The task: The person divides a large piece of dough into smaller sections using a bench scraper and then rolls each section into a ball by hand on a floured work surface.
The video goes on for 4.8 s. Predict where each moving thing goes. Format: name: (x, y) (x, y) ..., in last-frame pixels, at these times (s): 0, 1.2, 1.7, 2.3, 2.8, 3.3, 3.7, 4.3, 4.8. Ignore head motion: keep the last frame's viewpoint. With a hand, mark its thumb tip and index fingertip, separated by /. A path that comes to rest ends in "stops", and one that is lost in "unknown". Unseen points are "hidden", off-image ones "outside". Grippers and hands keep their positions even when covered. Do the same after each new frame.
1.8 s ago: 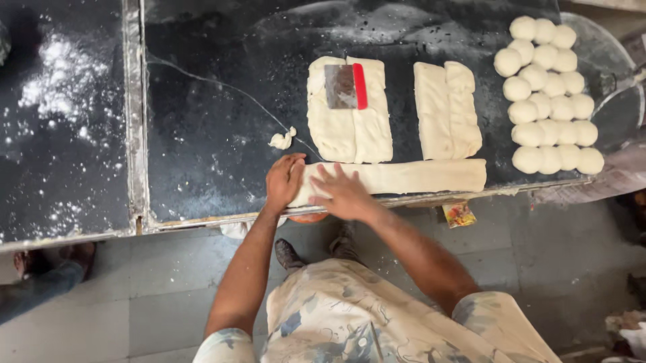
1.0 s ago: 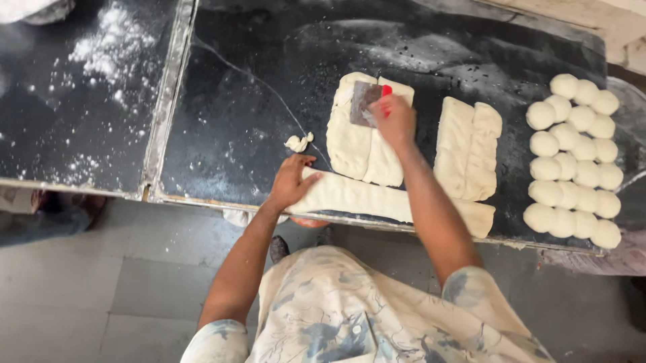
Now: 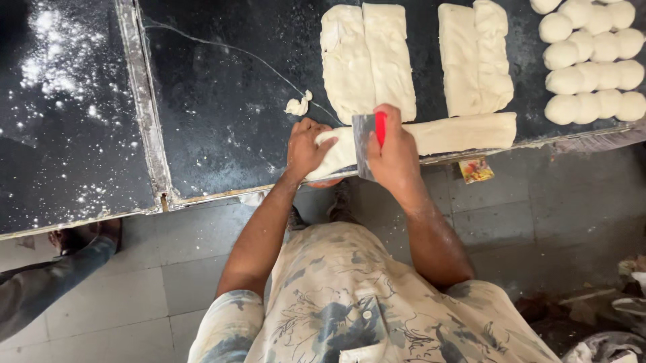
metal bench scraper with red handle: (369, 144) (474, 124) (438, 133) (450, 140) (450, 140) (450, 140) (450, 140) (412, 144) (409, 136)
left hand: (335, 139)/(331, 129) (443, 124)/(437, 98) (459, 137)/(454, 115) (503, 159)/(503, 124) (505, 160)/(504, 122) (502, 160)/(499, 119) (501, 165)/(496, 124) (395, 183)/(395, 171) (327, 162)/(325, 150)
right hand: (370, 139)/(376, 115) (481, 127)/(517, 104) (554, 109)/(587, 101) (617, 82)/outside (569, 62)/(604, 45) (571, 60)/(606, 43) (555, 44)/(576, 22) (428, 145)/(436, 141) (408, 136)/(418, 128)

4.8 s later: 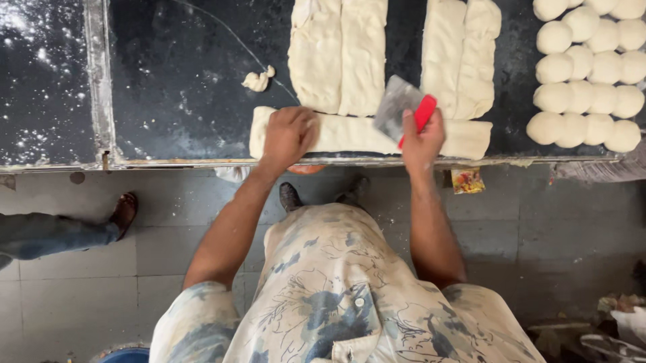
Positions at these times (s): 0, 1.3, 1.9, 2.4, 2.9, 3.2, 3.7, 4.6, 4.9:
metal bench scraper with red handle: (404, 112) (438, 129) (477, 116) (460, 80) stops
dough portion: (271, 133) (271, 133) (271, 133) (276, 137) (276, 136) (283, 135) (298, 141) (322, 136) (304, 145)
left hand: (315, 131)/(315, 118) (326, 135)/(337, 121) (325, 137)/(335, 123) (280, 129)/(276, 116) (208, 155)/(202, 146) (260, 158)/(246, 123) (293, 136)/(306, 114) (334, 149)/(311, 103) (300, 144)/(309, 106)
right hand: (405, 115)/(416, 108) (439, 123)/(456, 98) (474, 112)/(498, 81) (416, 94)/(422, 83) (264, 143)/(259, 109) (285, 146)/(282, 126) (313, 175)/(313, 137) (344, 138)/(329, 121) (311, 140)/(318, 122)

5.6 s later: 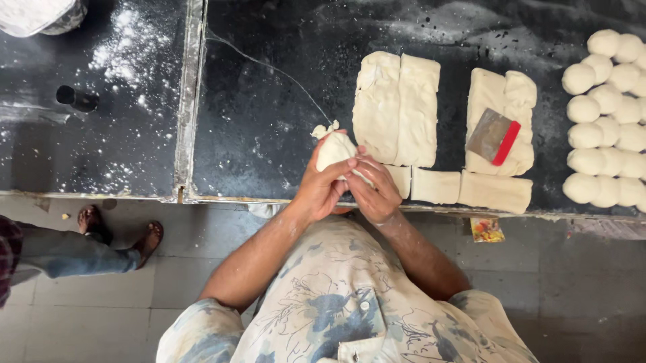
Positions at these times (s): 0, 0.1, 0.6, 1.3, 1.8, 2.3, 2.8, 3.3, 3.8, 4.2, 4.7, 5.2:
dough portion: (336, 154) (334, 149) (311, 158) (288, 158) (287, 142) (289, 161) (281, 141) (280, 168) (297, 158) (250, 166) (340, 158) (463, 184)
torn dough scrap: hidden hidden (359, 201) (328, 147) stops
left hand: (350, 163)/(343, 130) (350, 158)/(338, 127) (324, 162)/(304, 129) (287, 151)/(292, 131) (228, 148)/(216, 114) (232, 181)/(229, 158) (220, 177)/(222, 163) (218, 167)/(221, 157) (221, 154)/(238, 149) (234, 143)/(254, 141) (338, 150)/(350, 139) (454, 187)/(472, 163)
right hand: (348, 175)/(350, 171) (349, 172)/(351, 167) (353, 205)/(355, 196) (307, 183)/(301, 170) (282, 162)/(272, 137) (269, 158)/(267, 150) (264, 151)/(267, 141) (265, 160)/(267, 153) (276, 159)/(277, 152) (314, 119)/(314, 114) (339, 176)/(339, 166) (477, 181)/(464, 149)

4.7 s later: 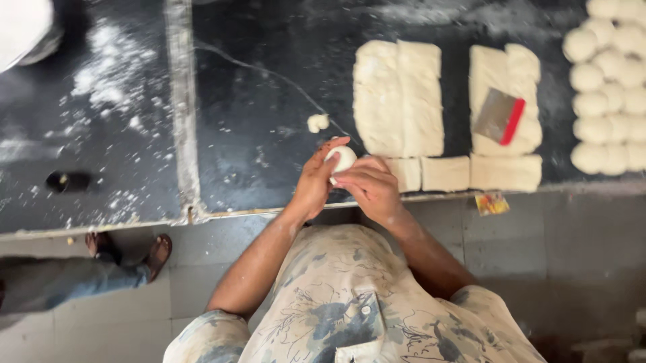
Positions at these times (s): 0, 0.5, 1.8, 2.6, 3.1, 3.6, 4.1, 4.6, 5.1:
dough portion: (340, 161) (451, 175) (580, 3) stops
dough portion: (400, 174) (400, 174) (373, 177) (396, 161) (392, 171) (394, 170) (390, 175) (304, 192) (282, 190)
small lumpy dough scrap: (318, 123) (318, 123) (318, 123) (318, 123) (318, 123) (318, 123) (318, 123) (318, 123) (311, 106)
left hand: (338, 153)/(348, 139) (459, 176)/(475, 150) (356, 162)/(357, 149) (393, 179)/(380, 142) (383, 167)/(392, 147) (391, 181)/(378, 159) (387, 172)/(386, 148) (311, 187)/(289, 172) (297, 191)/(272, 170)
right hand: (342, 180)/(341, 171) (483, 170)/(466, 137) (380, 182)/(374, 168) (421, 159)/(418, 136) (405, 193)/(409, 163) (398, 176)/(393, 157) (389, 178)/(400, 156) (328, 167)/(320, 153) (304, 109)/(305, 99)

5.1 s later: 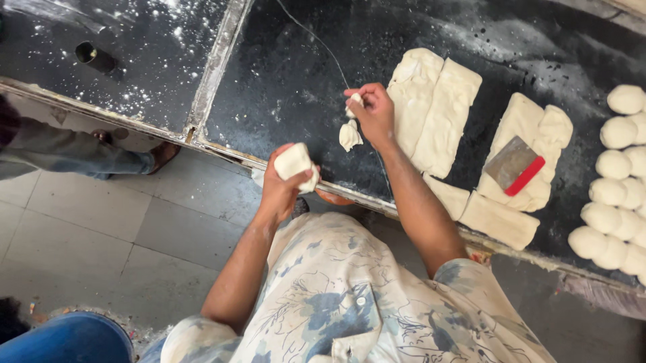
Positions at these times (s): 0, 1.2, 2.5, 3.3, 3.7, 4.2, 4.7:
dough portion: (297, 166) (350, 148) (369, 171) (334, 144) (334, 131) (313, 130) (322, 113)
left hand: (310, 172)/(295, 144) (347, 149)/(342, 125) (372, 172)/(372, 152) (268, 166)/(270, 157) (283, 170)/(287, 163) (264, 174)/(264, 167) (324, 130)/(311, 105)
right hand: (347, 103)/(352, 94) (390, 171)/(394, 159) (379, 190)/(374, 183) (315, 133)/(315, 120) (315, 140)/(317, 132) (303, 132)/(307, 126) (333, 87)/(334, 86)

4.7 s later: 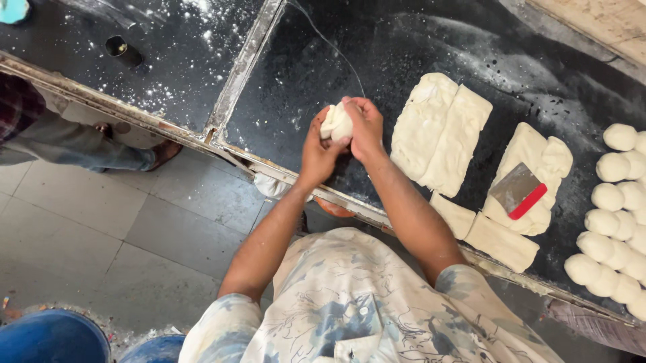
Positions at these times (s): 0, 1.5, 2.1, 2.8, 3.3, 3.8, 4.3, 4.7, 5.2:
dough portion: (338, 122) (357, 140) (354, 184) (495, 230) (505, 236) (466, 223) (424, 200) (448, 222) (592, 299)
left hand: (340, 138)/(328, 114) (293, 156)/(296, 147) (345, 151)/(368, 155) (484, 194)/(503, 196) (502, 231)/(499, 206) (469, 233)/(460, 201) (440, 216)/(425, 182) (454, 225)/(461, 197) (518, 255)/(525, 244)
right hand: (350, 98)/(350, 98) (332, 141)/(337, 138) (363, 175)/(381, 135) (526, 249)/(551, 225) (511, 255)/(534, 254) (482, 241)/(491, 238) (464, 265)/(460, 234) (462, 233)/(483, 216) (563, 286)/(598, 283)

